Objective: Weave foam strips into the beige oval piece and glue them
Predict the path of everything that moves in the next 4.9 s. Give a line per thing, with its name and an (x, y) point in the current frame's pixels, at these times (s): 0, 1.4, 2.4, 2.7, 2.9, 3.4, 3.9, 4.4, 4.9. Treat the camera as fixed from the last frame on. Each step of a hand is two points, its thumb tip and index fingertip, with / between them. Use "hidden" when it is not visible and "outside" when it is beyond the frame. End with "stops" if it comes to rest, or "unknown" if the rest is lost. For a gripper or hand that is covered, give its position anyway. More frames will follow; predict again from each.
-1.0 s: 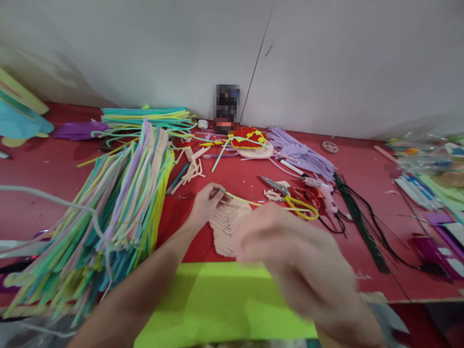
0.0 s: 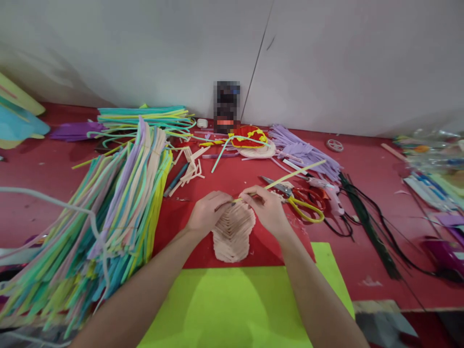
pale yellow fuzzy strip: (279, 180) (273, 180) (276, 172) (272, 170) (268, 167) (291, 176) (278, 178) (267, 178) (269, 177)
left hand: (230, 204)/(234, 203) (235, 214)/(240, 215) (226, 208)/(227, 202) (231, 205)/(234, 201) (234, 209)/(235, 207) (228, 202)/(228, 201) (231, 205)/(230, 204) stops
right hand: (243, 195)/(241, 196) (237, 205)/(236, 194) (243, 198)/(242, 194) stops

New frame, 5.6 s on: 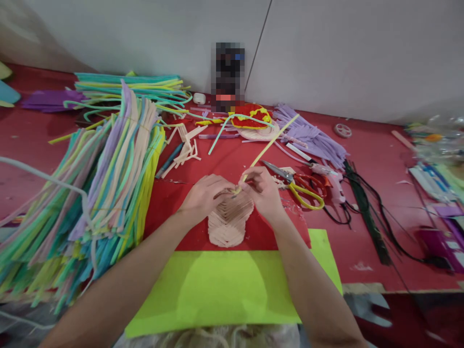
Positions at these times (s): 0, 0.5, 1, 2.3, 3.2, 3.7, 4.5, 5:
pale yellow fuzzy strip: (266, 148) (266, 160) (255, 160) (266, 163) (272, 163) (274, 154) (259, 162) (259, 159)
left hand: (233, 195)/(235, 190) (217, 182)/(216, 180) (222, 187)/(222, 184) (226, 183)/(225, 184) (231, 197)/(235, 197) (219, 182)/(221, 178) (226, 194)/(227, 189) (227, 193)/(226, 187)
right hand: (241, 183)/(246, 175) (239, 178)/(246, 175) (232, 180)/(236, 177) (239, 177)/(245, 176) (238, 181)/(243, 178) (244, 177)/(249, 173) (239, 178)/(244, 176) (236, 182)/(239, 179)

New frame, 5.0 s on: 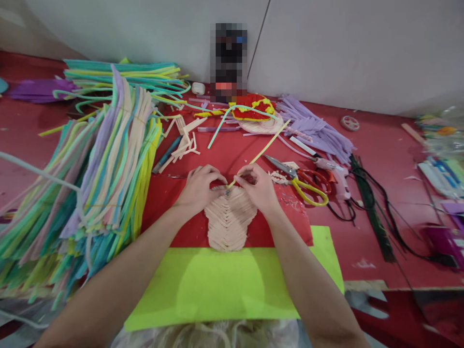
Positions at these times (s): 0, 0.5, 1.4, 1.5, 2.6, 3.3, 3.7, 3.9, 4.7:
pale yellow fuzzy strip: (261, 153) (259, 153) (275, 150) (279, 149) (287, 156) (277, 156) (270, 152) (274, 146) outside
yellow-handled scissors: (297, 180) (297, 180) (297, 180) (297, 180) (297, 180) (297, 181) (301, 179) (320, 168) (295, 170)
left hand: (226, 189)/(226, 182) (221, 182)/(225, 181) (229, 196)/(224, 187) (232, 197)/(228, 186) (233, 184)/(233, 182) (221, 174)/(222, 174) (218, 171)/(219, 172) (215, 168)/(217, 168) (205, 109)/(206, 114)
right hand: (237, 178)/(239, 174) (236, 178)/(237, 175) (246, 175)/(251, 172) (248, 176)/(252, 173) (250, 176)/(254, 175) (313, 191)/(310, 177) (312, 188)/(314, 177) (319, 180)/(329, 176) (283, 175)/(279, 180)

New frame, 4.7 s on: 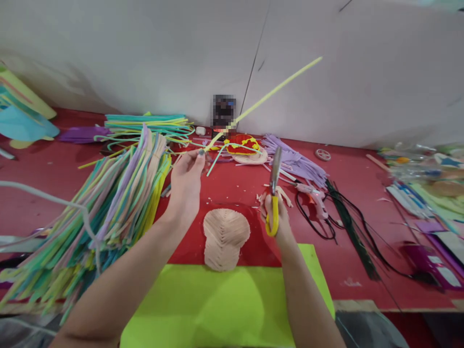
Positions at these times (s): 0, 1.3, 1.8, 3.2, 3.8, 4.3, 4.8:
pale yellow fuzzy strip: (260, 102) (271, 181) (266, 182) (267, 184) (265, 193) (258, 193) (259, 193)
yellow-handled scissors: (274, 193) (250, 210) (250, 211) (251, 211) (264, 199) (264, 203) (264, 203)
pink hot glue gun: (315, 196) (315, 196) (315, 196) (315, 196) (315, 196) (315, 196) (324, 188)
small pale yellow strip snippet: hidden hidden hidden hidden (229, 190) (223, 199) (225, 204)
left hand: (206, 156)/(206, 158) (233, 178)/(236, 180) (231, 179)/(234, 180) (233, 181)/(235, 182) (228, 191)/(229, 191) (220, 200)/(221, 198) (222, 207)/(223, 204)
right hand: (263, 198)/(263, 201) (240, 219)/(250, 221) (241, 219)/(253, 224) (242, 219)/(253, 224) (268, 205)/(269, 199) (279, 200)/(278, 197) unknown

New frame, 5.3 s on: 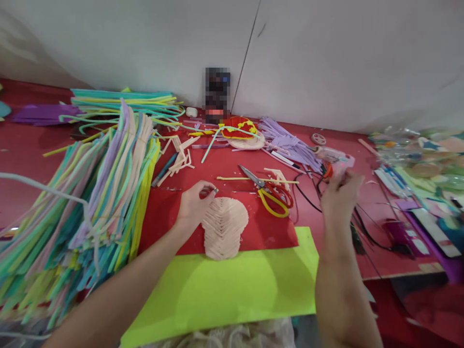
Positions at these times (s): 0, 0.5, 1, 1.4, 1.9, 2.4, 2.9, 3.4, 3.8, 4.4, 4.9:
pink hot glue gun: (336, 160) (260, 180) (257, 181) (260, 178) (280, 173) (253, 185) (252, 186) (252, 186) (251, 186) (254, 187) (279, 178)
left hand: (214, 191)/(214, 189) (223, 220)/(230, 212) (220, 218)/(229, 207) (221, 218)/(228, 210) (221, 219)/(228, 210) (222, 218)/(229, 211) (222, 217)/(228, 211) (222, 218)/(228, 211) (222, 218)/(229, 210) (222, 218)/(228, 211) (223, 212)/(227, 210)
right hand: (339, 174)/(340, 170) (255, 194)/(266, 184) (250, 196)/(262, 189) (252, 192)/(263, 186) (272, 185)/(281, 186) (255, 198)/(261, 188) (254, 199)/(260, 189) (255, 198)/(261, 190) (253, 198)/(259, 189) (256, 199)/(262, 189) (274, 188)/(285, 183)

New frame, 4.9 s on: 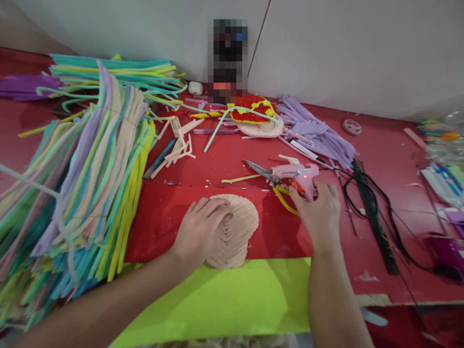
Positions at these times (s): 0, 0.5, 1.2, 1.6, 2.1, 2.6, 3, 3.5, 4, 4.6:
left hand: (225, 215)/(230, 212) (219, 199)/(223, 197) (216, 197)/(221, 193) (219, 206)/(220, 199) (219, 206)/(220, 200) (220, 206)/(220, 200) (222, 213)/(223, 196) stops
right hand: (292, 187)/(307, 182) (261, 192)/(258, 193) (229, 194)/(229, 193) (231, 191)/(231, 191) (230, 193)/(232, 193) (229, 195)/(232, 192) (244, 196)/(236, 190) (243, 206)/(231, 192) (243, 205)/(233, 191) (241, 206)/(230, 193)

